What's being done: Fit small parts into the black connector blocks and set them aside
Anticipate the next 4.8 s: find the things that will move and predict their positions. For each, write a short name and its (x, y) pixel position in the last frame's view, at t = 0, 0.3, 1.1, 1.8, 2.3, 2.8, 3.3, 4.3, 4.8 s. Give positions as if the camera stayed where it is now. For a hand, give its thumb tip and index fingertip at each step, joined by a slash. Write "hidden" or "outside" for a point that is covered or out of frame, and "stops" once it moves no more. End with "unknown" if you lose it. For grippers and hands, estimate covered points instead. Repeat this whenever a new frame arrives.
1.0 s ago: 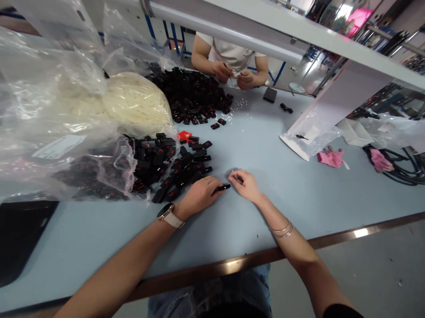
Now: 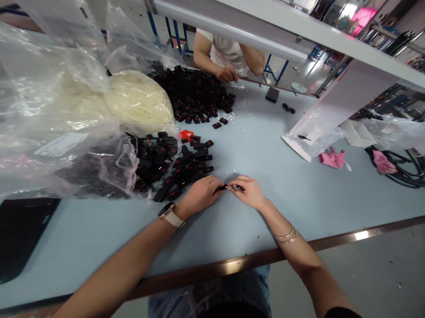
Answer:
metal tweezers: (236, 187) (235, 191) (247, 185) (242, 186) (240, 185) (242, 185) (243, 187) (243, 186) (240, 184)
right hand: (229, 188)/(226, 188) (229, 191)/(225, 191) (243, 177)/(234, 187) (235, 181)/(230, 189) stops

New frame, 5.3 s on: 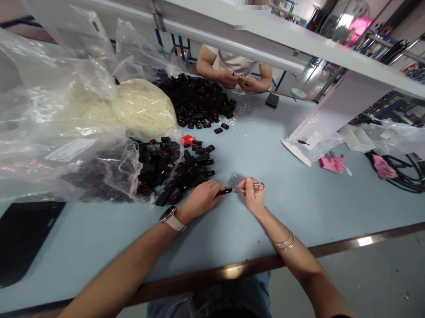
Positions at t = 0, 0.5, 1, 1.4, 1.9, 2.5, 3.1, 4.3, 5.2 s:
metal tweezers: (250, 187) (245, 188) (243, 188) (243, 186) (243, 184) (245, 184) (243, 189) (242, 182) (246, 186)
right hand: (246, 178)/(237, 188) (241, 180)/(234, 190) (238, 181)/(232, 192) (238, 178)/(232, 189) (238, 172)/(235, 185) (244, 173)/(238, 186) (238, 181)/(232, 192) (237, 172)/(234, 185) (242, 176)/(235, 188)

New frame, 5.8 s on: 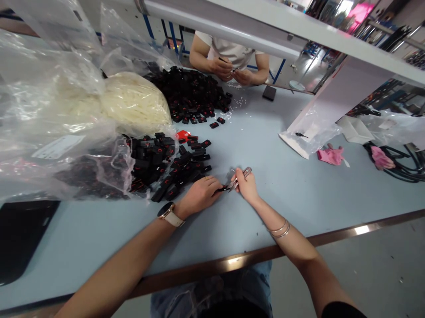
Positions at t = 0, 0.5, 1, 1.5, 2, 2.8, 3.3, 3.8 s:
right hand: (235, 167)/(232, 182) (235, 166)/(233, 180) (239, 165)/(235, 178) (238, 169)/(232, 182) (235, 170)/(231, 184) (241, 165)/(235, 179) (236, 176)/(229, 186) (235, 172)/(229, 184)

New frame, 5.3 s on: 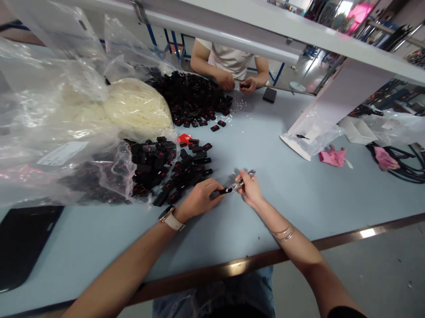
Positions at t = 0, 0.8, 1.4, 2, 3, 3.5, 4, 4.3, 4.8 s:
metal tweezers: (243, 180) (246, 178) (244, 184) (241, 183) (241, 181) (242, 180) (241, 180) (244, 178) (253, 174)
right hand: (239, 167)/(237, 180) (245, 166)/(239, 178) (240, 172)/(235, 186) (235, 175)/(230, 188) (233, 171)/(234, 184) (234, 170)/(236, 182) (237, 167)/(235, 181) (240, 167)/(236, 180) (245, 166)/(242, 179)

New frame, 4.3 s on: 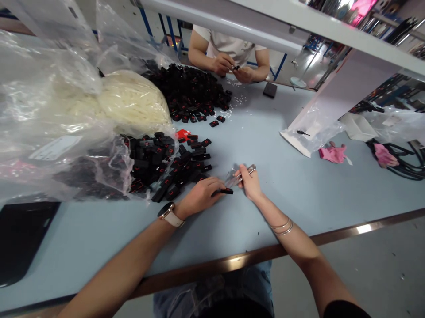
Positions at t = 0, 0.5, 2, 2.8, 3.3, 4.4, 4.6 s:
metal tweezers: (244, 174) (253, 170) (236, 186) (252, 172) (245, 176) (238, 184) (238, 185)
black connector block: (226, 191) (225, 184) (249, 163) stops
black connector block: (207, 168) (207, 168) (208, 171) (222, 183) stops
left hand: (225, 191)/(227, 191) (222, 187)/(222, 186) (207, 174)/(208, 171) (221, 186)/(223, 183) stops
right hand: (239, 163)/(235, 176) (245, 162)/(242, 175) (230, 188)/(228, 186) (247, 167)/(241, 169) (251, 164)/(238, 176) (234, 178)/(226, 183) (233, 179)/(226, 184)

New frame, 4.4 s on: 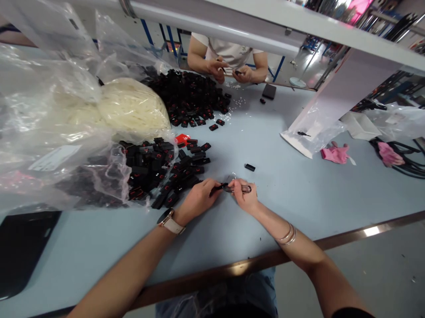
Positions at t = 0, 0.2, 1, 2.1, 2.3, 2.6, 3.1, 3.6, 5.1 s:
metal tweezers: (239, 188) (239, 189) (239, 182) (241, 180) stops
right hand: (234, 182)/(227, 188) (233, 183)/(227, 188) (235, 170)/(231, 183) (239, 166)/(234, 181) (243, 164)/(237, 177) (241, 166)/(235, 177) (245, 168)/(237, 180) (239, 174)/(232, 184) (244, 168)/(236, 180)

